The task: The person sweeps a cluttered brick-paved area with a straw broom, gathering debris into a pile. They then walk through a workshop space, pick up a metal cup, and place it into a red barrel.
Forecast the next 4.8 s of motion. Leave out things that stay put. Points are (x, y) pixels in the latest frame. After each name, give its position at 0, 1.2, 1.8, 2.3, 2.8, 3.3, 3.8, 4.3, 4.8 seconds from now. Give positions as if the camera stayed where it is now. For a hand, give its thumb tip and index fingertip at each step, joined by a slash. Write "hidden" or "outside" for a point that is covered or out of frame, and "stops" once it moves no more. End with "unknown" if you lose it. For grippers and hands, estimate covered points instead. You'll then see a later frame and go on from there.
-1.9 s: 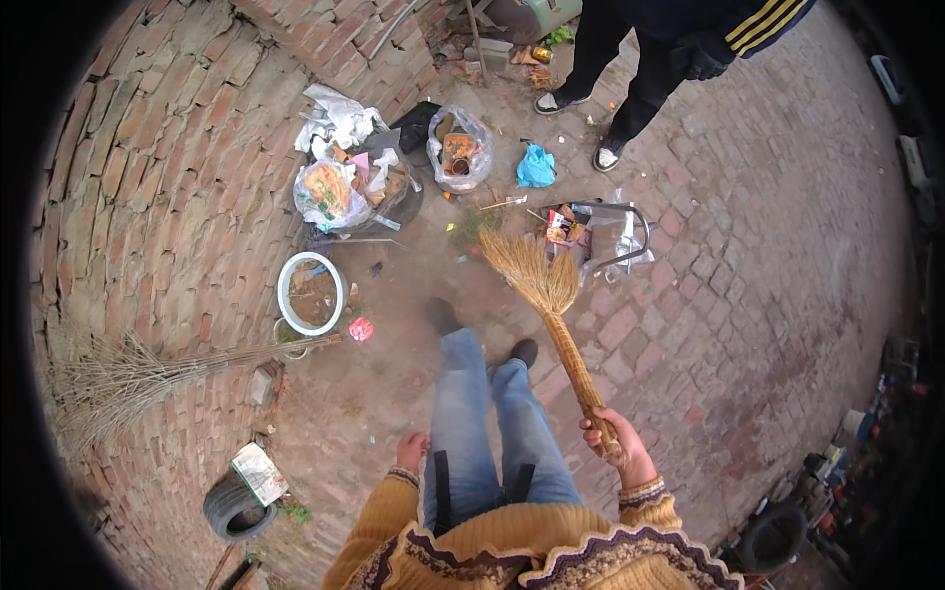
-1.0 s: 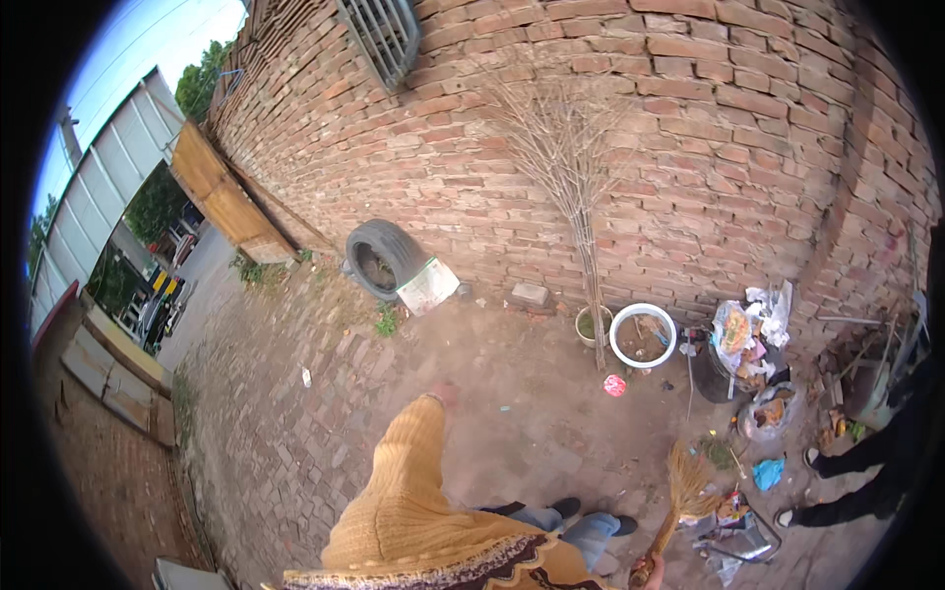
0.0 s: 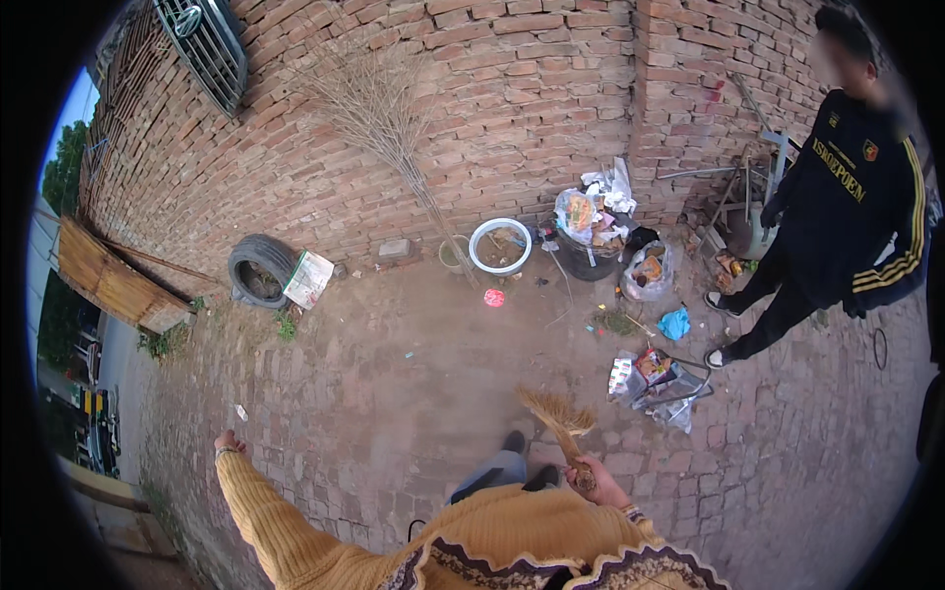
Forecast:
straw broom: (563, 431) (713, 551) (786, 539) outside outside outside hidden hidden hidden
left hand: (228, 428)/(229, 432) (585, 415)/(579, 419) (728, 418)/(724, 422) (823, 498)/(820, 499) (809, 554)/(807, 554) (858, 493)/(856, 494) (845, 543)/(841, 543) (862, 524)/(861, 523) unknown
right hand: (580, 457)/(573, 463) (703, 566)/(697, 564) (777, 557)/(775, 555) outside/(786, 585) outside outside/(810, 587) unknown

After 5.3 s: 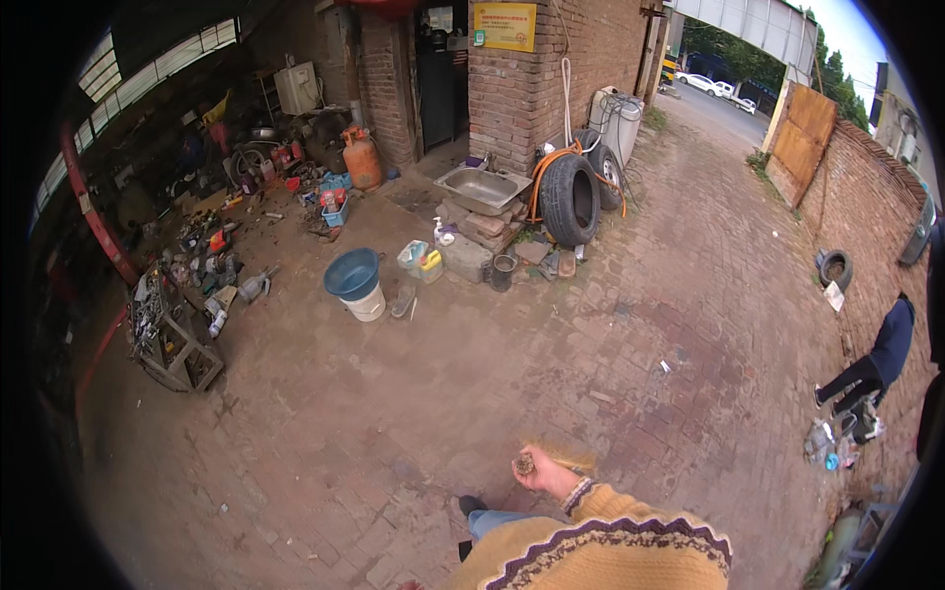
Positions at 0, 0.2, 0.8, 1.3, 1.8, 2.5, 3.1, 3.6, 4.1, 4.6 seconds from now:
straw broom: (552, 457) (455, 409) (279, 289) (280, 248) (274, 224) (286, 251) (283, 252) (279, 252) (277, 236) (264, 215)
gray plastic pump sprayer: (254, 288) (254, 288) (254, 288) (254, 288) (254, 288) (259, 294) (241, 290) (219, 320) stops
left hand: (434, 516)/(438, 516) (379, 516)/(383, 517) (270, 443)/(274, 444) (254, 379)/(258, 386) (244, 328)/(247, 332) (279, 276)/(277, 275) (248, 277)/(247, 277) (206, 318)/(207, 321) (220, 322)/(222, 327) (260, 302)/(262, 305)
right hand: (518, 450)/(517, 456) (440, 417)/(440, 423) (311, 297)/(305, 311) (292, 254)/(293, 259) (275, 230)/(275, 234) (262, 262)/(262, 268) (269, 263)/(269, 268) (270, 263)/(271, 267) (275, 239)/(276, 239) (266, 205)/(268, 213)

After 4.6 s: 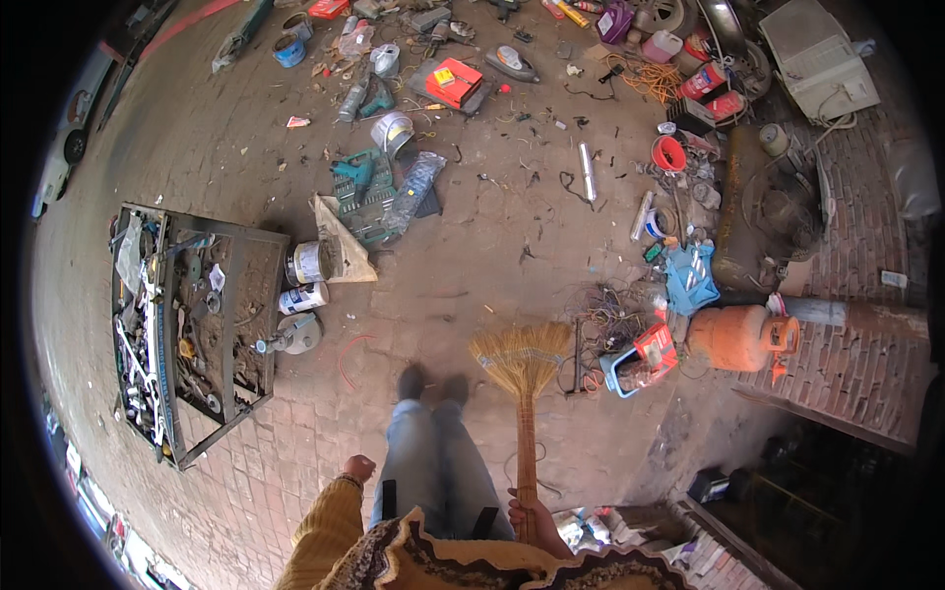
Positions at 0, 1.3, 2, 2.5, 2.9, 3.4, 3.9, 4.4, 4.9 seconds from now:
straw broom: (526, 395) (608, 129) (590, 161) (547, 276) (609, 218) (560, 312) (567, 216) (544, 242) (541, 228)
left hand: (372, 464)/(372, 468) (499, 436)/(495, 441) (515, 432)/(520, 432) (489, 465)/(496, 464) (477, 459)/(485, 459) (493, 471)/(495, 471) (501, 378)/(497, 381) (479, 259)/(471, 258) (470, 251)/(463, 246)
right hand: (523, 501)/(511, 492) (619, 181)/(615, 196) (640, 243)/(633, 262) (608, 354)/(603, 378) (674, 343)/(671, 331) (627, 402)/(627, 399) (596, 326)/(604, 310) (540, 334)/(541, 335) (534, 306)/(536, 308)

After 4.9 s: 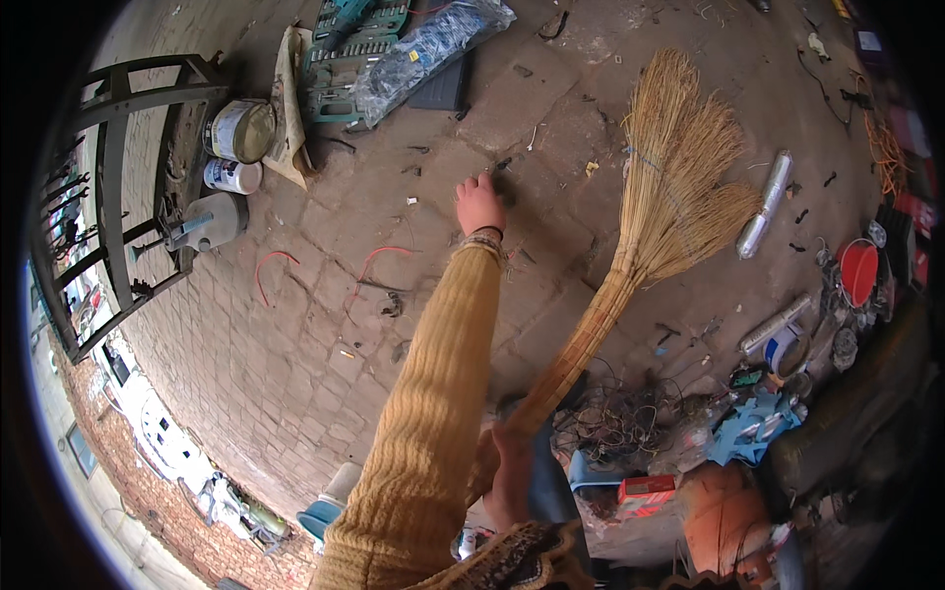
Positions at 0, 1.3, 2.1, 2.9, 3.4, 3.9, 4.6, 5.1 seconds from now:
straw broom: (628, 273) (348, 442) (375, 467) (407, 414) (430, 430) (388, 463) (410, 490) (745, 161)
left hand: (493, 201)/(487, 187) (378, 482)/(372, 480) (380, 486)/(375, 484) (374, 489)/(368, 485) (380, 495)/(374, 490) (311, 484)/(316, 465) (342, 526)/(352, 512) (384, 553)/(392, 536)
right hand: (492, 429)/(496, 431) (410, 583)/(412, 589) outside (439, 561)/(442, 555) (475, 572)/(475, 569) (450, 582)/(453, 581) outside (670, 429)/(653, 419)

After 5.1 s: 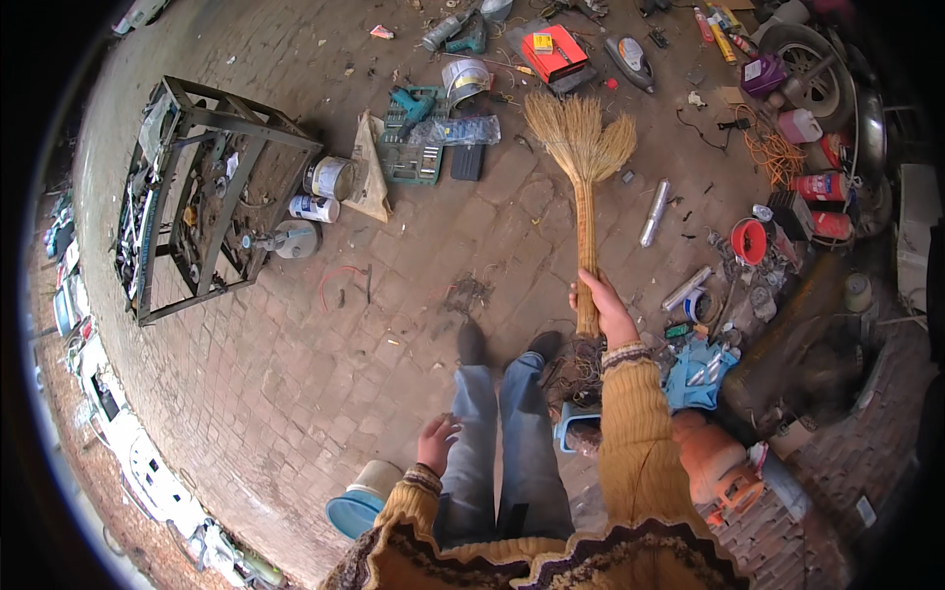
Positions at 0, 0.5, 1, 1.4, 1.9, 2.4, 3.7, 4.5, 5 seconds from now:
straw broom: (583, 184) (521, 359) (541, 289) (489, 386) (638, 362) (585, 367) (599, 293) (534, 143) (507, 102)
left hand: (451, 422)/(454, 415) (461, 429)/(466, 423) (457, 433)/(461, 425) (439, 419)/(441, 408) (437, 402)/(442, 394) (410, 401)/(414, 388) (457, 285)/(459, 289) (394, 172)/(392, 176) (401, 252)/(406, 253)
right hand: (583, 271)/(580, 279) (545, 449)/(544, 453) (534, 376)/(533, 388) (517, 481)/(512, 489) (602, 465)/(609, 461) (562, 511)/(568, 501) (591, 457)/(595, 441) (540, 261)/(539, 263) (507, 156)/(496, 166)

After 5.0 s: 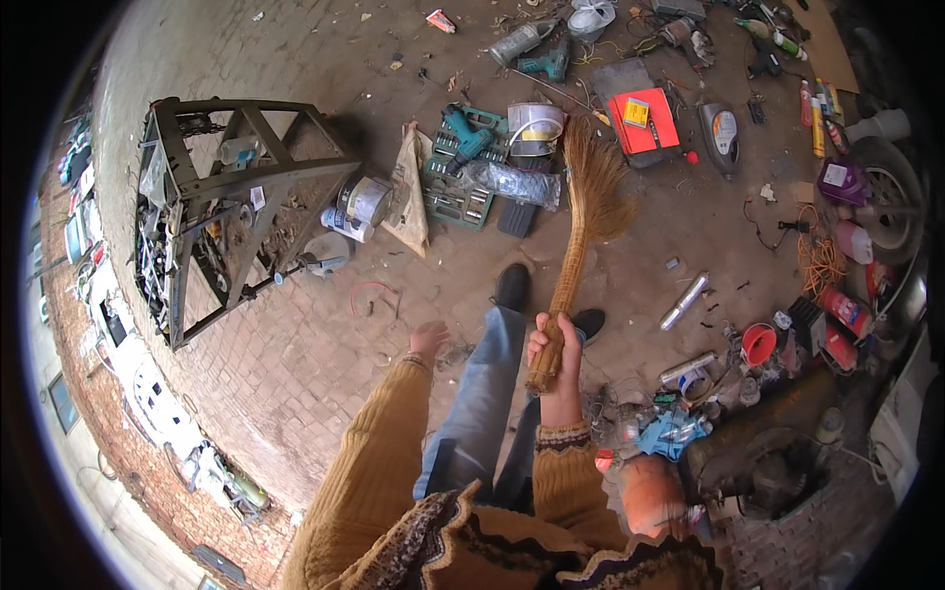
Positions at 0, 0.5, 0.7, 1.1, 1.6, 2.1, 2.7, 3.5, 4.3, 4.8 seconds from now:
straw broom: (579, 239) (626, 288) (626, 263) (672, 334) (725, 304) (794, 245) (851, 234) (786, 188) stops
gray motor oil jug: (721, 137) (721, 137) (721, 137) (721, 137) (721, 137) (721, 137) (721, 137) (715, 134) (691, 153) (704, 138)
left hand: (438, 322)/(443, 320) (458, 361)/(462, 360) (466, 361)/(471, 360) (456, 357)/(460, 358) (465, 328)/(467, 327) (621, 301)/(618, 303) (685, 204)/(681, 209) (747, 139)/(744, 133) (733, 154)/(732, 155) (731, 126)/(730, 121)
right hand: (561, 315)/(547, 322) (602, 392)/(596, 388) (589, 335)/(587, 334) (622, 422)/(620, 418) (675, 387)/(671, 383) (767, 331)/(764, 324) (857, 309)/(850, 300) (773, 211)/(769, 214) (779, 195)/(773, 198) (774, 197)/(769, 200)

